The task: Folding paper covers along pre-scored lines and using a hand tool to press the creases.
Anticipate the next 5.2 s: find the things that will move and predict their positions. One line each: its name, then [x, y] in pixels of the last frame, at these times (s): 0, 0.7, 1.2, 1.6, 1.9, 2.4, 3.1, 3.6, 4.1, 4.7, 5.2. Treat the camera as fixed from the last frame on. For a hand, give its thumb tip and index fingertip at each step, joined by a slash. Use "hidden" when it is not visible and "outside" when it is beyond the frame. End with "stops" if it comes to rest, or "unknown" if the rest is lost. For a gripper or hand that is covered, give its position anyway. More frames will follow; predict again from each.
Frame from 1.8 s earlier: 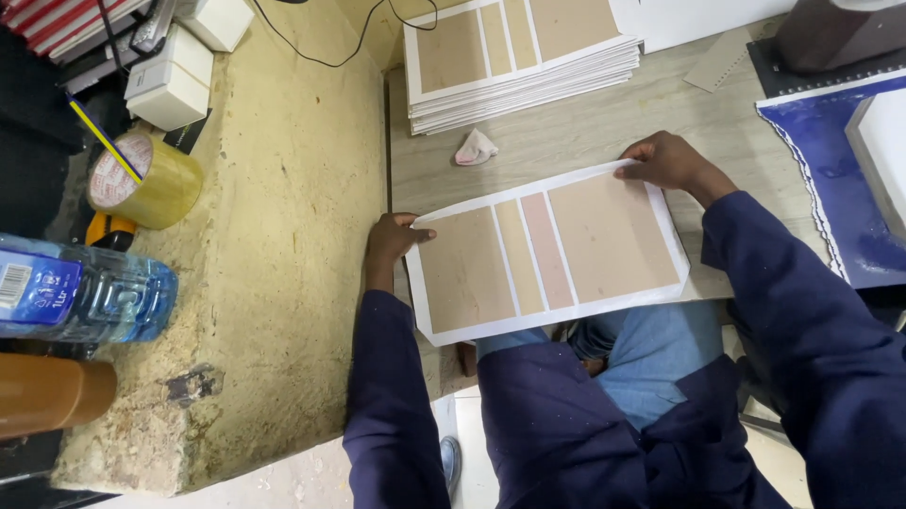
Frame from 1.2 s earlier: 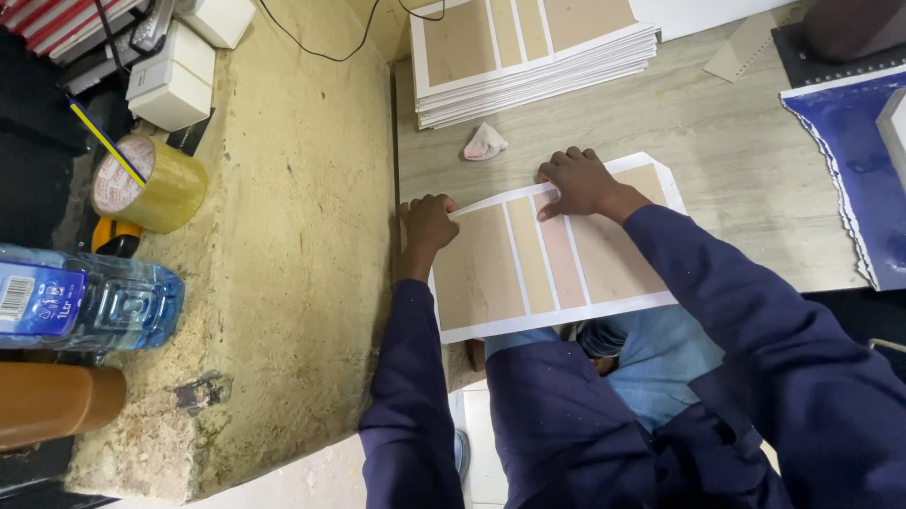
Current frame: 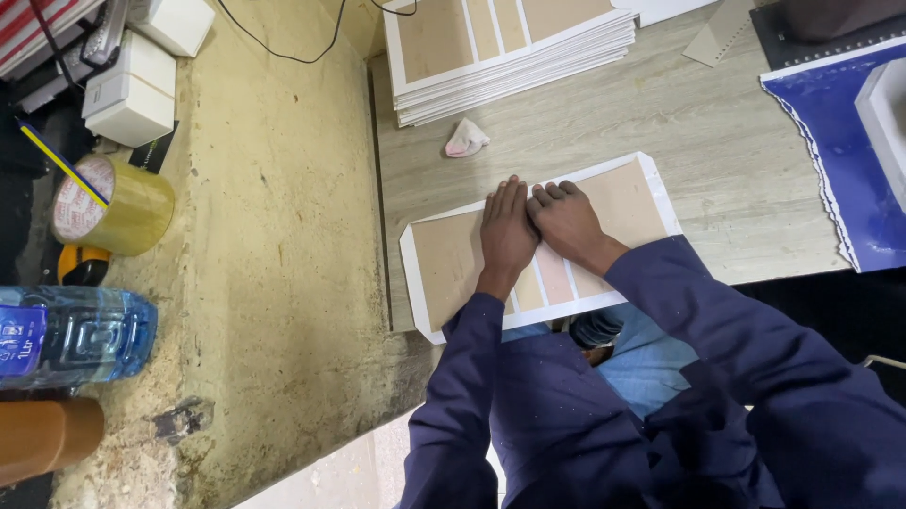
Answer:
small pink and white cloth: [466, 139] [466, 139] [466, 139] [466, 139] [466, 139] [466, 139] [466, 139] [466, 139] [536, 180] [474, 197] [466, 191]
left hand: [527, 216]/[524, 186] [516, 226]/[514, 197] [500, 223]/[498, 209] [504, 222]/[509, 208] [496, 223]/[506, 209] [464, 226]/[456, 213] [470, 232]/[479, 210] [473, 228]/[481, 215] [466, 220]/[446, 205] [455, 221]/[454, 216] [443, 231]/[435, 212]
right hand: [536, 209]/[535, 206] [539, 206]/[544, 206] [531, 208]/[540, 175] [536, 211]/[542, 202] [541, 210]/[566, 166] [554, 202]/[569, 187] [564, 194]/[594, 177] [511, 171]/[510, 160] [535, 187]/[541, 181] [480, 204]/[485, 198] [469, 207]/[471, 202]

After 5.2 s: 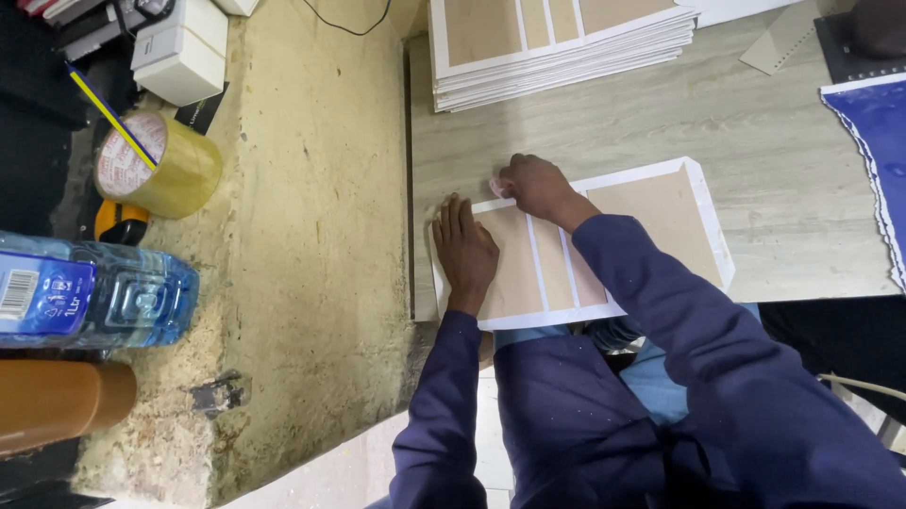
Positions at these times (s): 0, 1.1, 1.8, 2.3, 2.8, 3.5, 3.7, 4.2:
white-edged cardboard book cover with pink strip: [578, 249] [581, 252] [559, 303] [583, 271] [666, 233] [570, 233] stops
small pink and white cloth: [500, 184] [679, 159] [604, 97] stops
left hand: [476, 224]/[469, 203] [491, 239]/[491, 247] [471, 310]/[460, 303] [535, 302]/[475, 262] [545, 304]/[541, 318] [466, 204]/[466, 201] [472, 203]/[475, 198] [542, 191]/[539, 188]
right hand: [501, 201]/[504, 196] [684, 162]/[685, 157] [573, 234]/[567, 207] [558, 228]/[567, 225] [715, 70]/[713, 68] [645, 170]/[639, 152] [564, 195]/[581, 167] [552, 207]/[559, 179]

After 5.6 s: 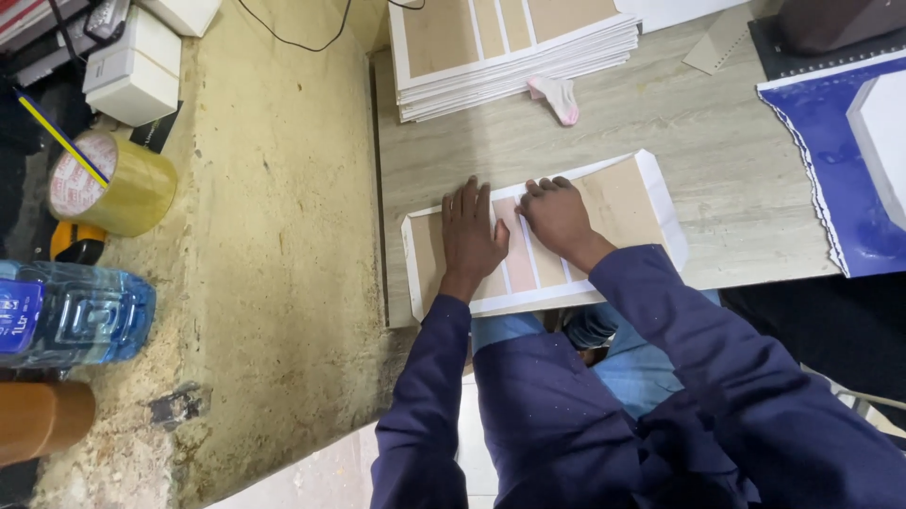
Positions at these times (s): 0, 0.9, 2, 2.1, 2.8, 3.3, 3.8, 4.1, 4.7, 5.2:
white-edged cardboard book cover with pink strip: [539, 238] [541, 234] [538, 234] [538, 232] [536, 229] [538, 232] [540, 235] [542, 235] [541, 240] [542, 282]
small pink and white cloth: [556, 98] [556, 98] [556, 98] [556, 98] [521, 139] [597, 121] [478, 149] [453, 147] [465, 172] [523, 111]
left hand: [499, 217]/[490, 188] [493, 220]/[501, 200] [450, 222]/[449, 211] [447, 222]/[448, 212] [450, 223]/[448, 204] [446, 222]/[449, 207] [446, 228]/[449, 211] [450, 226]/[457, 216] [472, 238]/[476, 232] [470, 320]/[480, 326]
right hand: [516, 204]/[524, 199] [520, 203]/[539, 193] [559, 185]/[598, 153] [560, 182]/[598, 159] [531, 168]/[528, 160] [585, 158]/[600, 152] [467, 190]/[479, 178] [451, 188]/[463, 176] [472, 200]/[483, 190] [562, 225]/[569, 218]

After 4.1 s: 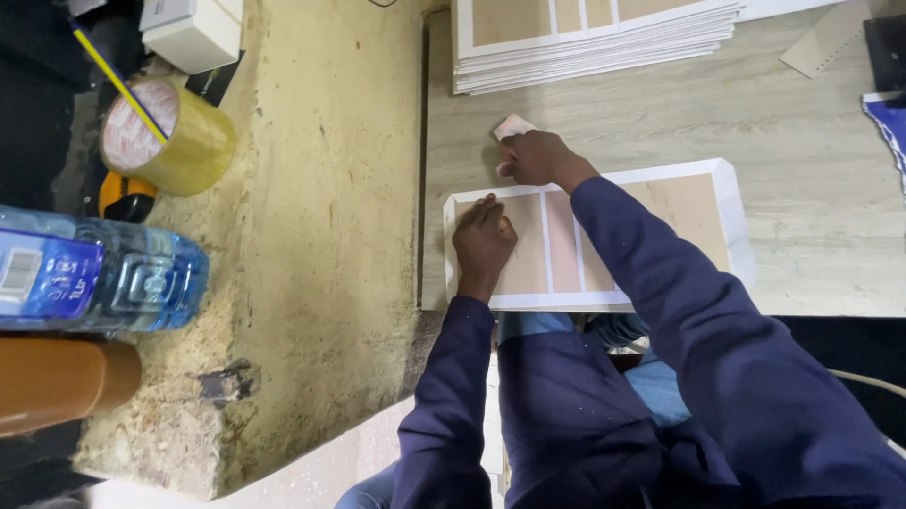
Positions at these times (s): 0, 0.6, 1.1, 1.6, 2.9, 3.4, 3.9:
white-edged cardboard book cover with pink strip: [593, 239] [591, 244] [583, 286] [569, 276] [570, 289] [578, 290] [580, 290]
small pink and white cloth: [511, 133] [520, 160] [595, 103] stops
left hand: [496, 216]/[505, 207] [517, 232]/[522, 225] [502, 314]/[509, 321] [517, 239]/[497, 214] [482, 194]/[481, 185] [480, 201]/[482, 185] [493, 196]/[496, 184]
right hand: [499, 174]/[512, 164] [520, 190]/[532, 181] [615, 230]/[622, 224] [636, 147]/[614, 144] [626, 160]/[621, 164] stops

